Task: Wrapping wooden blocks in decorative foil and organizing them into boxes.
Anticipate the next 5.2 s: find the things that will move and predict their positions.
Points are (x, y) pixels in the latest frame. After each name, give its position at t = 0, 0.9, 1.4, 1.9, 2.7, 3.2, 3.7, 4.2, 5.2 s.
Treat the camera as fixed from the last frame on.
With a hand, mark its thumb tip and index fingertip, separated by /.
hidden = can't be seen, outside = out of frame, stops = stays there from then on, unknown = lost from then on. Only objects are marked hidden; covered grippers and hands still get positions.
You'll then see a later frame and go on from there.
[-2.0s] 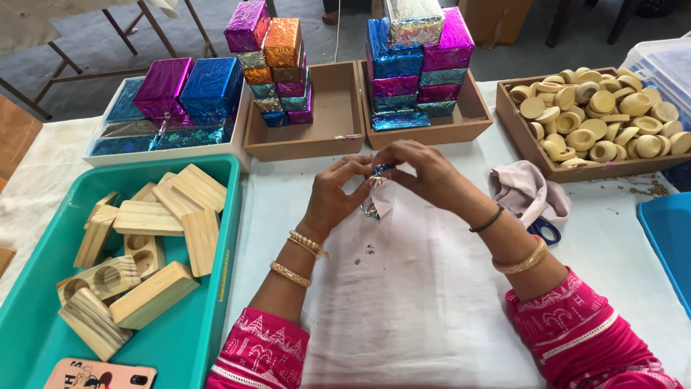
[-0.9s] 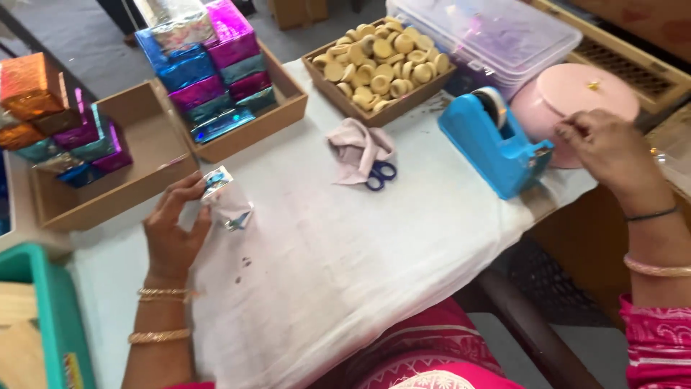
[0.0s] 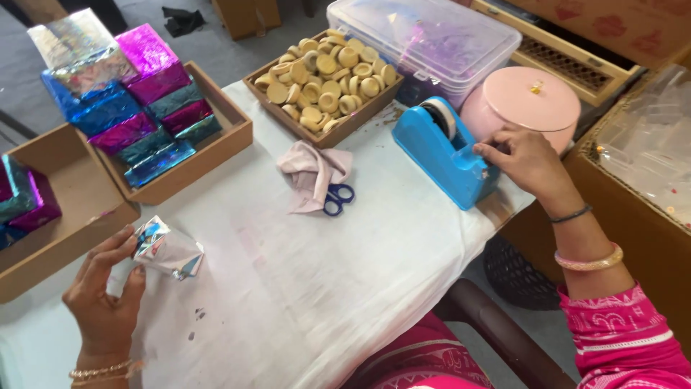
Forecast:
wooden block wrapped in silver foil: (168, 249) (165, 247) (164, 250) (157, 255) (160, 264) (162, 262) (162, 261) (164, 260) (152, 244)
piece of clear tape: (476, 155) (501, 162) hidden hidden (141, 242) (143, 239) (143, 237) hidden hidden
left hand: (138, 265)/(134, 245) (136, 263)/(133, 241) (141, 266)/(135, 241) (140, 261)/(135, 248) (142, 257)/(128, 244) (145, 255)/(123, 243) (148, 256)/(125, 253) (144, 255)/(132, 255) (162, 251)/(108, 233)
right hand: (478, 151)/(484, 151) (507, 160)/(519, 150) (506, 186)/(495, 177) (313, 204)/(310, 196) (140, 238)/(140, 229) (140, 241)/(140, 228) (141, 239)/(143, 232) (141, 240)/(133, 222) (151, 190)/(149, 210)

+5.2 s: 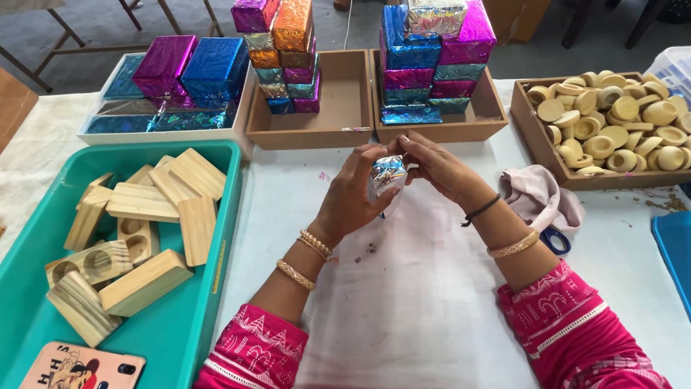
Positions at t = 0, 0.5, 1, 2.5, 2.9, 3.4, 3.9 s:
wooden block wrapped in silver foil: (387, 177) (381, 153) (391, 176) (387, 187) stops
left hand: (395, 188)/(382, 152) (355, 152)/(336, 127) (390, 188)/(384, 164) (386, 165)/(385, 157) (384, 162)/(385, 154) (392, 174)/(385, 165) (394, 170)/(391, 144)
right hand: (407, 136)/(391, 149) (426, 132)/(406, 129) (406, 156)/(406, 125) (402, 159)/(406, 146) (399, 180)/(399, 160) (397, 173)/(404, 167) (401, 168)/(405, 152)

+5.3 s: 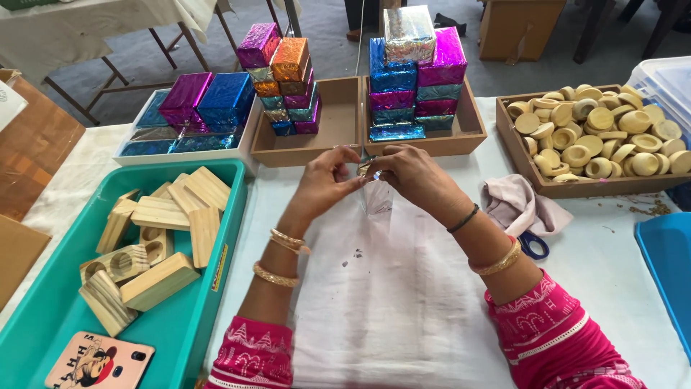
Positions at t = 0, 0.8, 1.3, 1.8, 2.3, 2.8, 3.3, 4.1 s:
left hand: (365, 183)/(359, 165) (362, 178)/(356, 160) (369, 174)/(360, 177) (367, 179)/(364, 173) (371, 169)/(364, 159) (371, 168)/(366, 153) (371, 171)/(372, 165) (371, 169)/(375, 164)
right hand: (376, 176)/(365, 171) (377, 173)/(370, 170) (378, 174)/(369, 168) (376, 167)/(376, 155) (378, 166)/(385, 150) (385, 156)/(381, 153) (384, 161)/(388, 159) (396, 170)/(385, 153)

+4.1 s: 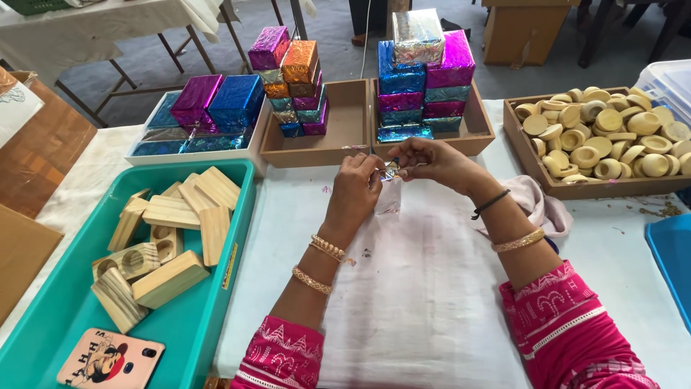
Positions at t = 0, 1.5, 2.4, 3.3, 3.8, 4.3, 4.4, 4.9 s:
left hand: (378, 173)/(382, 167) (389, 178)/(387, 169) (388, 177)/(386, 162) (387, 175)/(391, 167) (388, 176)/(389, 168) (389, 174)/(386, 168) (389, 173)/(386, 168) (388, 171)/(383, 148)
right hand: (403, 173)/(391, 157) (391, 166)/(395, 149) (408, 157)/(402, 144) (389, 165)/(395, 148) (395, 169)/(394, 149) (396, 165)/(399, 146) (396, 164)/(397, 145) (390, 167)/(392, 154)

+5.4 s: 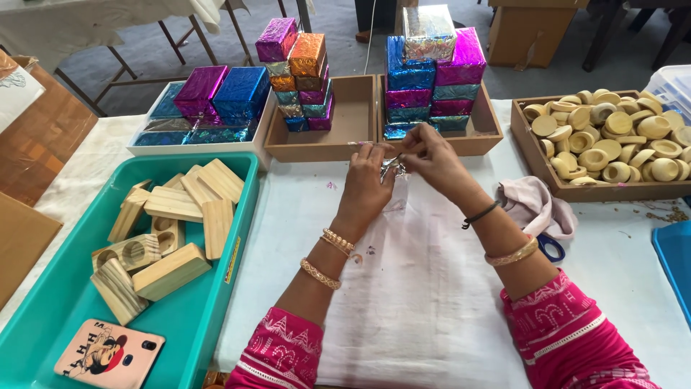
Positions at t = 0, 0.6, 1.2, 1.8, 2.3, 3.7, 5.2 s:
left hand: (396, 170)/(391, 147) (398, 170)/(391, 149) (403, 172)/(398, 154) (404, 172)/(398, 161) (403, 169)/(399, 163) (404, 167)/(401, 162) (399, 179)/(402, 168)

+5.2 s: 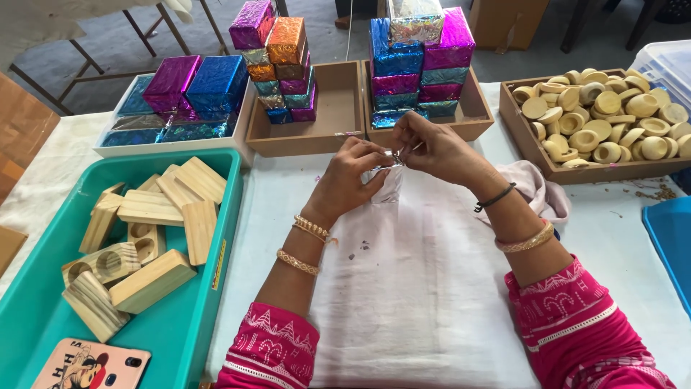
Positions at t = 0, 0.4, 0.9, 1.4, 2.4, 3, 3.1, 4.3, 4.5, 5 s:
left hand: (388, 174)/(391, 163) (388, 164)/(390, 159) (386, 160)/(389, 153) (385, 159)/(388, 147) (386, 164)/(386, 155) (389, 172)/(392, 156) (388, 171)/(393, 157) (389, 172)/(392, 163) (389, 170)/(394, 157) (389, 170)/(395, 156)
right hand: (399, 156)/(398, 139) (396, 157)/(399, 140) (391, 161)/(398, 140) (390, 163)/(396, 144) (387, 163)/(394, 146) (396, 159)/(397, 142) (396, 157)/(397, 141) (402, 156)/(401, 138) (399, 156)/(404, 138) (403, 140)/(409, 131)

